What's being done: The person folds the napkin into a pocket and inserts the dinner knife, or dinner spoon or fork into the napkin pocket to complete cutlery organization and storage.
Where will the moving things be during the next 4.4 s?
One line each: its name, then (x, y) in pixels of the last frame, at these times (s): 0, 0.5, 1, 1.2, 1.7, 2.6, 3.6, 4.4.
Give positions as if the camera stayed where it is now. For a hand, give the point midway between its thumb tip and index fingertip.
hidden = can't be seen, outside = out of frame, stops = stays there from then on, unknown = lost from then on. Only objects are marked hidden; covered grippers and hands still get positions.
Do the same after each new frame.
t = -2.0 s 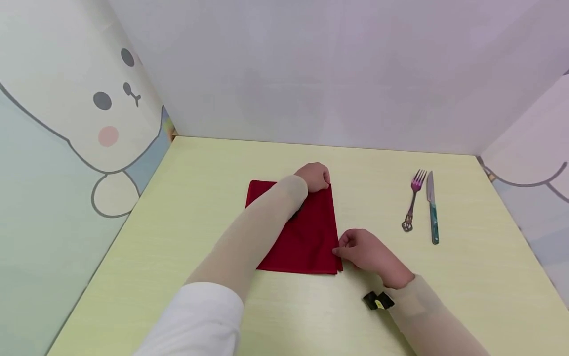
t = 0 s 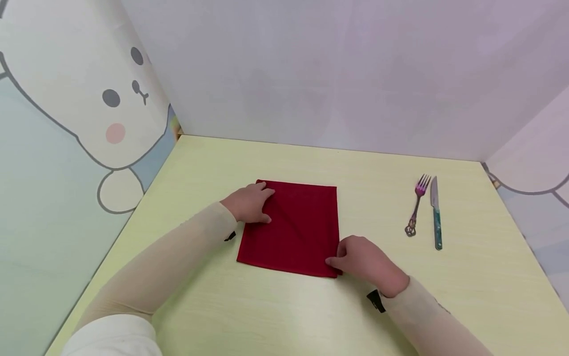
right hand: (337, 269) (338, 270) (341, 264) (343, 261) (328, 210) (327, 240) (328, 251) (333, 262)

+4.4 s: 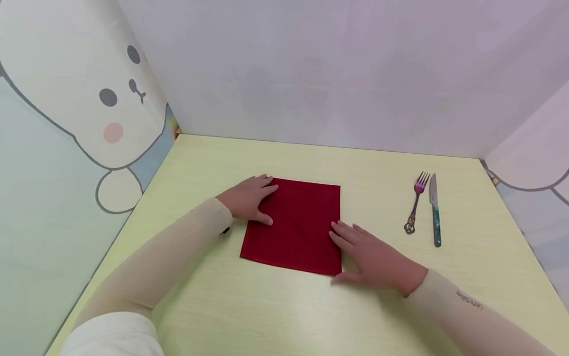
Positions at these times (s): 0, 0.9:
right hand: (332, 260) (342, 275)

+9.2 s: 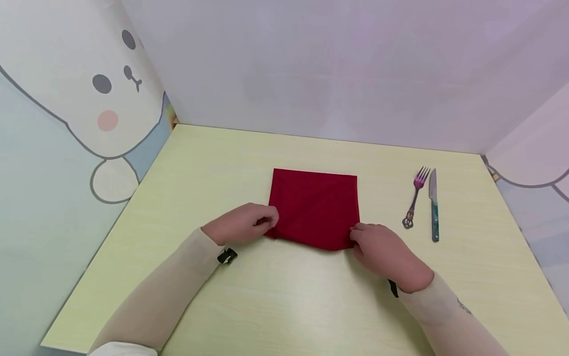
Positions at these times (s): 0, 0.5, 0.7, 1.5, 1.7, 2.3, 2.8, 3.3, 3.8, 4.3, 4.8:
left hand: (269, 230) (268, 233) (265, 233) (264, 232) (263, 231) (271, 229) (268, 217) (272, 201) (277, 189) (275, 190) (265, 197)
right hand: (357, 249) (357, 249) (357, 249) (357, 247) (358, 247) (358, 246) (358, 239) (359, 223) (356, 209) (359, 212) (360, 212)

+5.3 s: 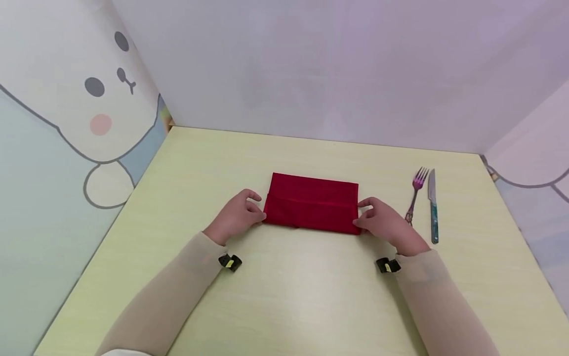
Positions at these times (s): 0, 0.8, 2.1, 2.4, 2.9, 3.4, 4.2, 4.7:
left hand: (261, 209) (261, 215) (272, 231) (272, 230) (271, 229) (271, 214) (274, 178) (274, 183)
right hand: (357, 215) (354, 213) (296, 256) (317, 260) (326, 250) (339, 223) (335, 186) (339, 193)

